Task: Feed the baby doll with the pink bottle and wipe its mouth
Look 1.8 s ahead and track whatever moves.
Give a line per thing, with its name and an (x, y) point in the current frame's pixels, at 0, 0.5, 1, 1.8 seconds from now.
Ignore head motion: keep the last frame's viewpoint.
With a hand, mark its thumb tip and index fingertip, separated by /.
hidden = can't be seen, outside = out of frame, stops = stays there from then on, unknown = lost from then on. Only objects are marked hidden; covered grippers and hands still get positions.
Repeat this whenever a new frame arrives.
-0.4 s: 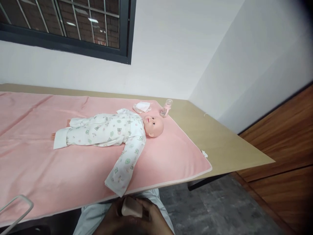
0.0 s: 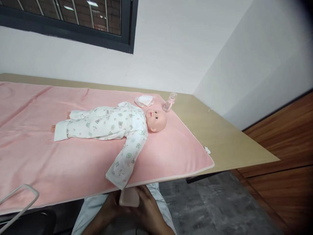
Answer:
small pink hinged case: (129, 198) (127, 208) (127, 208) (126, 198)
left hand: (131, 213)/(132, 192) (125, 193)/(133, 194) unknown
right hand: (134, 209)/(131, 185) (134, 207)/(126, 202) (137, 207)/(127, 202) (132, 192)/(129, 182)

